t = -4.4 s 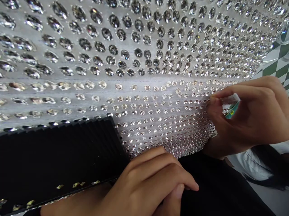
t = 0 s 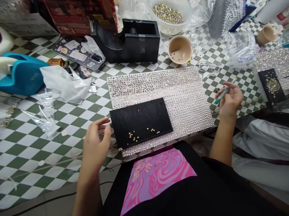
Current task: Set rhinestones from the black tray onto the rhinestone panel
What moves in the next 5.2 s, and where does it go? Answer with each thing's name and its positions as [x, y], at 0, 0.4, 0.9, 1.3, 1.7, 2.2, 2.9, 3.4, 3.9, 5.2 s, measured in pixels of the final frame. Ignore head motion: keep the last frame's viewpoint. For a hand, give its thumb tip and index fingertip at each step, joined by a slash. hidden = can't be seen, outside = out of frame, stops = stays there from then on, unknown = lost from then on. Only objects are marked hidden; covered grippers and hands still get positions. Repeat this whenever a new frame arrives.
black grooved tray: [141, 122] [142, 122] [140, 124] [148, 125] stops
green rhinestone picker pen: [222, 95] [209, 113] [183, 118] [190, 116] [192, 116] [192, 116] [192, 116] [185, 126] [181, 125] [179, 122]
left hand: [110, 126]/[110, 119] [118, 129]/[113, 120] [121, 132]/[114, 121] [127, 133]/[122, 122] [126, 132]/[123, 121] [122, 132]/[122, 122] [122, 136]/[121, 125] [133, 139]/[136, 135] [136, 136]/[138, 136] [139, 131]/[141, 131]
right hand: [222, 90]/[221, 84] [212, 105]/[195, 105] [175, 117]/[173, 108] [181, 114]/[179, 107] [185, 111]/[185, 102] [184, 111]/[187, 104] [184, 112]/[183, 105] [175, 125]/[174, 113] [172, 124]/[169, 113] [172, 119]/[167, 112]

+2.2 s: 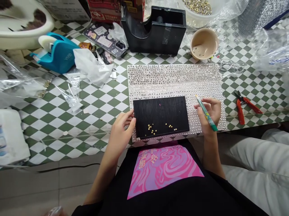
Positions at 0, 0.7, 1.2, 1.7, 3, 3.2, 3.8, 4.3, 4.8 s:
green rhinestone picker pen: [206, 113] [206, 113] [198, 122] [193, 121] [192, 118] stops
left hand: [135, 118]/[136, 110] [135, 121]/[135, 112] [144, 127]/[147, 123] [147, 125]/[149, 125] [151, 120]/[152, 120] [150, 119]/[152, 119] [149, 128]/[149, 125] [149, 124]/[150, 125] [154, 121]/[156, 122]
right hand: [198, 108]/[203, 101] [198, 108]/[199, 101] [188, 120]/[189, 107] [184, 118]/[184, 107] [184, 114]/[181, 106] stops

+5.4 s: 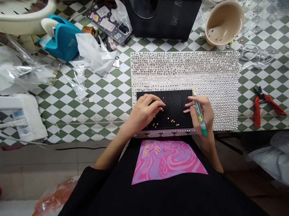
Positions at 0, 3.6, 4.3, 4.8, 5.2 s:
green rhinestone picker pen: [200, 114] [187, 109] stops
right hand: [191, 107]/[190, 98] [208, 100]/[199, 90] outside/[263, 51] outside outside

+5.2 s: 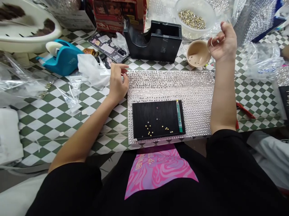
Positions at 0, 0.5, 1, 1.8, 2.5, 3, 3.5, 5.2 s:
small beige bowl: [198, 54] [198, 54] [198, 54] [197, 55] [215, 30] [207, 20] [199, 10] hidden
right hand: [223, 24]/[224, 25] [231, 26]/[221, 28] [220, 34]/[218, 26] [203, 47]/[205, 48] [224, 29]/[224, 29] unknown

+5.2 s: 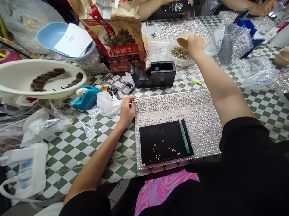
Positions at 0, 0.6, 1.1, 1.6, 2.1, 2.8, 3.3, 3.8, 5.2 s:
small beige bowl: hidden [182, 52] [187, 49] [192, 46] stops

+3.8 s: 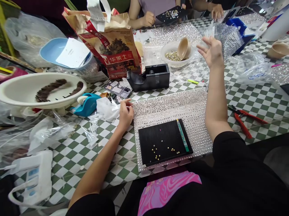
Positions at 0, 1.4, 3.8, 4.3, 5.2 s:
left hand: [131, 107]/[131, 100] [130, 107]/[132, 101] [140, 111]/[143, 103] [141, 111]/[144, 102] [183, 126]/[186, 120]

